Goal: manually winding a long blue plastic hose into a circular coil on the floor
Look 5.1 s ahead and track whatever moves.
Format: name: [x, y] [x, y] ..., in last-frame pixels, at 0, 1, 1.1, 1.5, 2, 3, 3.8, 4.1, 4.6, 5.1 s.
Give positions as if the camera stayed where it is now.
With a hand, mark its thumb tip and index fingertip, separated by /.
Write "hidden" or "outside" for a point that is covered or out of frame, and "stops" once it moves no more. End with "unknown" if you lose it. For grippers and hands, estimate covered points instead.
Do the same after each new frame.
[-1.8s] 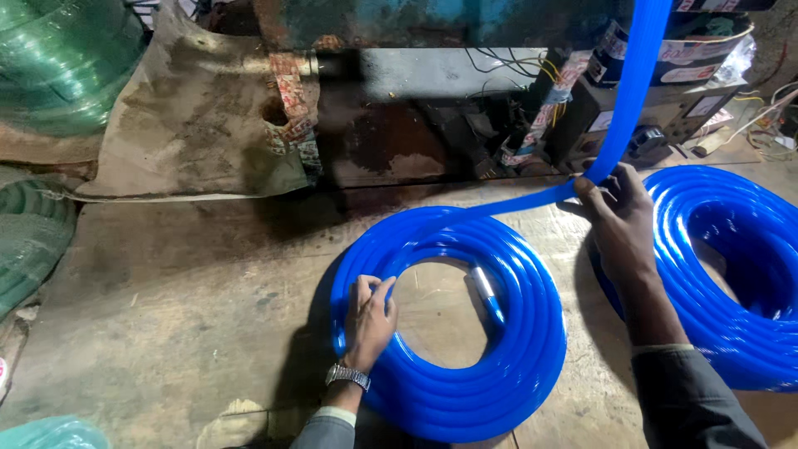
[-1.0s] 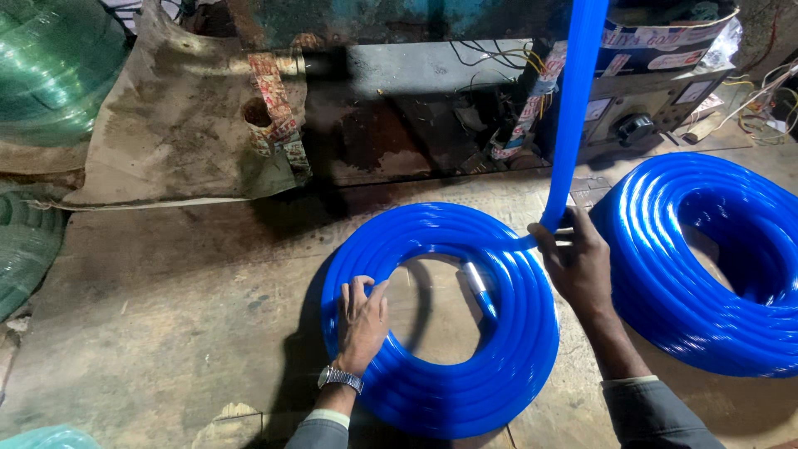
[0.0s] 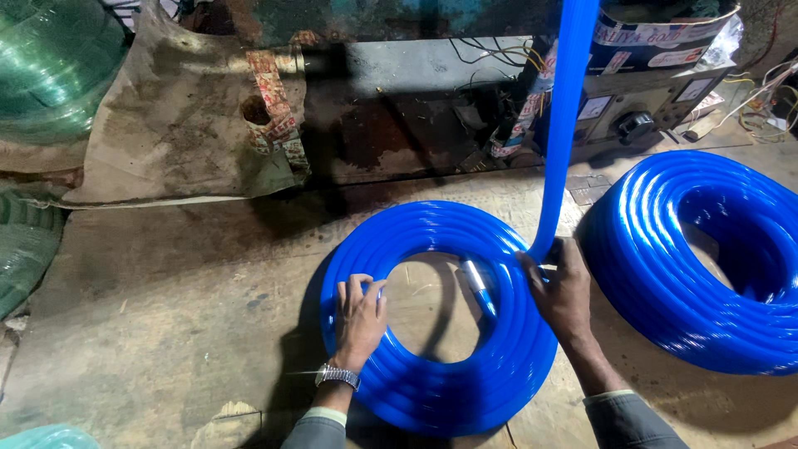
long blue plastic hose: [438, 226] [451, 226] [451, 227] [453, 229] [454, 228] [503, 238] [462, 231] [454, 227] stops
left hand: [380, 299]/[384, 285] [367, 290]/[381, 278] [373, 307]/[394, 302] [390, 340]/[406, 344] [391, 334]/[407, 343] [520, 270]/[508, 242] [364, 300]/[395, 298] [380, 311]/[411, 327] [380, 312]/[409, 329] [384, 309]/[407, 334]
right hand: [518, 254]/[542, 249] [546, 281]/[553, 256] [546, 287]/[553, 262] [532, 304]/[543, 283] [532, 308]/[542, 293] [522, 321]/[527, 290] [518, 311]/[516, 297] [509, 314]/[516, 300] [513, 313]/[526, 293] [507, 316]/[519, 297]

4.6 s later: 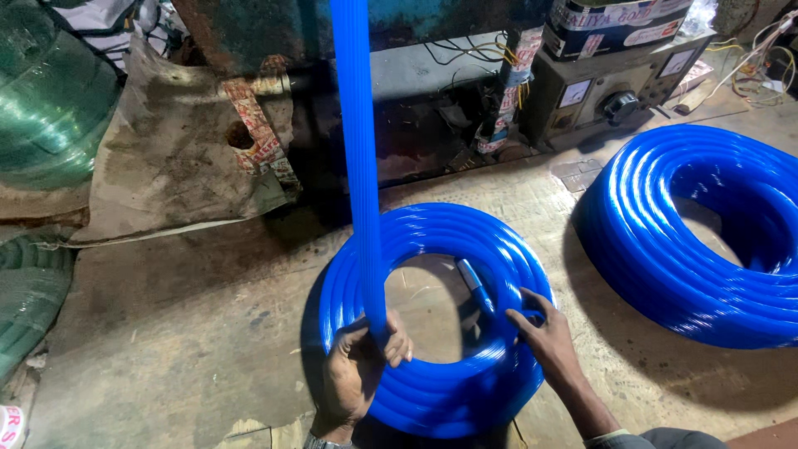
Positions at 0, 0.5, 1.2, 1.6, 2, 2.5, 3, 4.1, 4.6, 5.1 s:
long blue plastic hose: [434, 228] [438, 227] [439, 226] [439, 227] [437, 227] [438, 228] [435, 229] [430, 231] [421, 232] [407, 233]
left hand: [366, 322]/[396, 335] [367, 318]/[394, 341] [375, 311]/[359, 299] [370, 307]/[359, 281] [374, 304]/[376, 297] [368, 296]/[361, 280] [370, 291]/[353, 281] [373, 302]/[358, 284] stops
right hand: [507, 309]/[521, 288] [502, 312]/[515, 292] [502, 314]/[515, 292] [500, 318]/[509, 297] [499, 318]/[509, 297] [498, 319]/[509, 298] [500, 314]/[515, 295] [440, 382]/[437, 362] [420, 319]/[419, 303] [334, 57]/[351, 35]

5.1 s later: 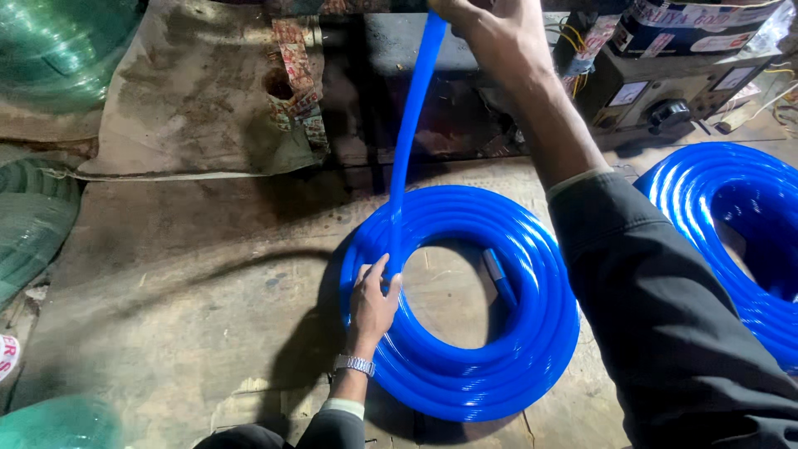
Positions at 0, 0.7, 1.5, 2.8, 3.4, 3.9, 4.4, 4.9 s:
long blue plastic hose: [456, 212] [460, 215] [469, 215] [471, 213] [466, 214] [466, 214] [471, 215] [486, 215]
left hand: [397, 277]/[387, 255] [397, 277]/[396, 258] [396, 277]/[397, 258] [399, 276]/[401, 258] [398, 275]/[401, 257] [398, 276]/[401, 258] [394, 277]/[398, 260] [396, 288]/[399, 273]
right hand: [433, 3]/outside [581, 116]/[610, 96] [580, 171]/[622, 150] [558, 223]/[590, 212] [555, 242]/[585, 233] [554, 252]/[582, 248] [559, 265]/[585, 260] [555, 287]/[583, 283]

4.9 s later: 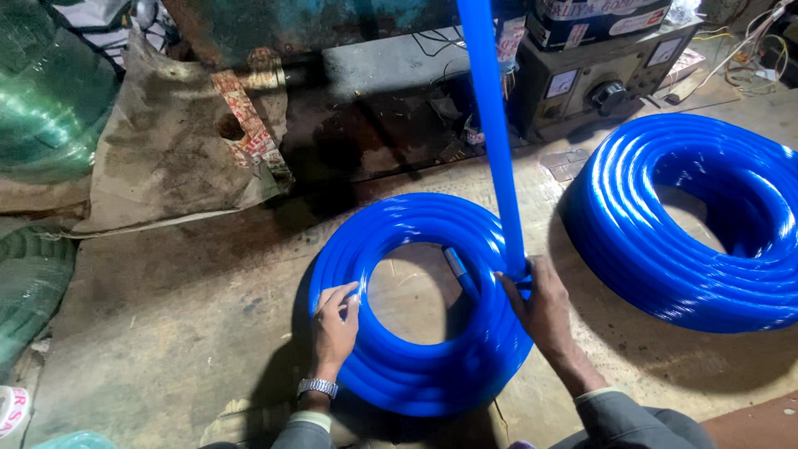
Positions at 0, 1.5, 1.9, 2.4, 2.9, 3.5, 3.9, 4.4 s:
long blue plastic hose: [424, 217] [443, 229] [443, 236] [431, 247] [422, 259] [428, 254] stops
left hand: [353, 296]/[357, 283] [410, 231]/[427, 204] [410, 260]/[441, 258] [423, 294]/[457, 297] [454, 326]/[454, 357] [431, 347]/[429, 388] [423, 353]/[427, 393] [401, 360]/[414, 397]
right hand: [496, 274]/[521, 267] [502, 297]/[514, 262] [519, 306]/[519, 267] [517, 324]/[516, 304] [512, 352]/[505, 322] [501, 352]/[497, 324] [496, 350]/[494, 324] [486, 360]/[489, 326]

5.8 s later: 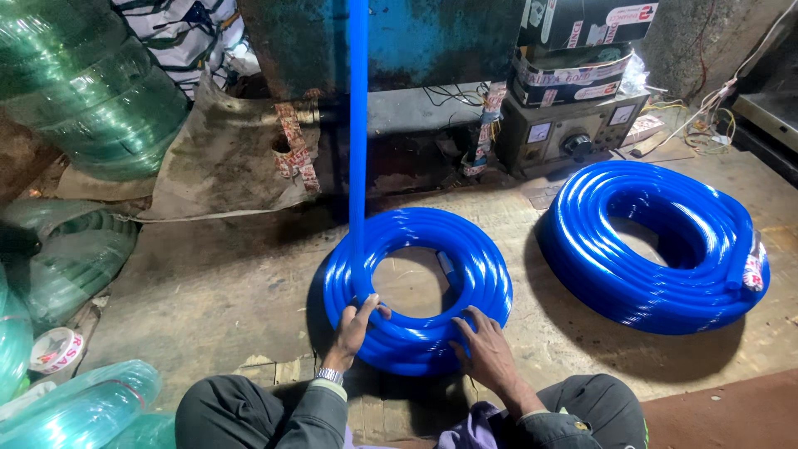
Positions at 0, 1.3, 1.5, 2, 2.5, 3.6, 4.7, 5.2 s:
long blue plastic hose: [418, 227] [404, 224] [404, 224] [405, 223] [408, 224] [409, 222] [411, 218] [397, 207]
left hand: [375, 294]/[388, 318] [347, 280]/[349, 278] [348, 278]/[345, 282] [352, 280]/[341, 270] [354, 283]/[344, 271] [359, 280]/[344, 260] [356, 269]/[355, 254] [356, 268]/[359, 254]
right hand: [452, 343]/[452, 318] [450, 346]/[435, 324] [446, 344]/[437, 320] [444, 346]/[439, 319] [444, 347]/[438, 320] [444, 345]/[438, 321] [371, 122]/[387, 93] [358, 74]/[364, 67]

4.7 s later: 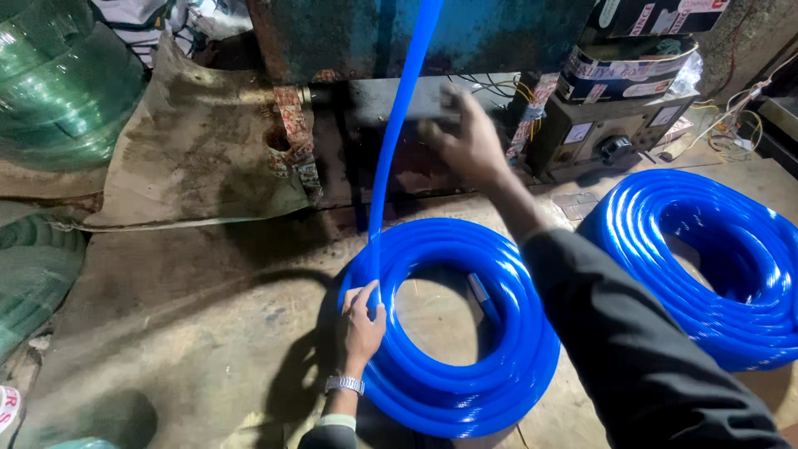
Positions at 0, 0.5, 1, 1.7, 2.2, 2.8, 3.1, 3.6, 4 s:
right hand: [424, 127]/[444, 87] [423, 60]/[427, 49] [527, 112]/[537, 97] [540, 159]/[559, 136] [561, 177]/[581, 158] [557, 200]/[572, 181] [560, 211]/[575, 194] [565, 228]/[575, 210] [555, 240]/[560, 221]

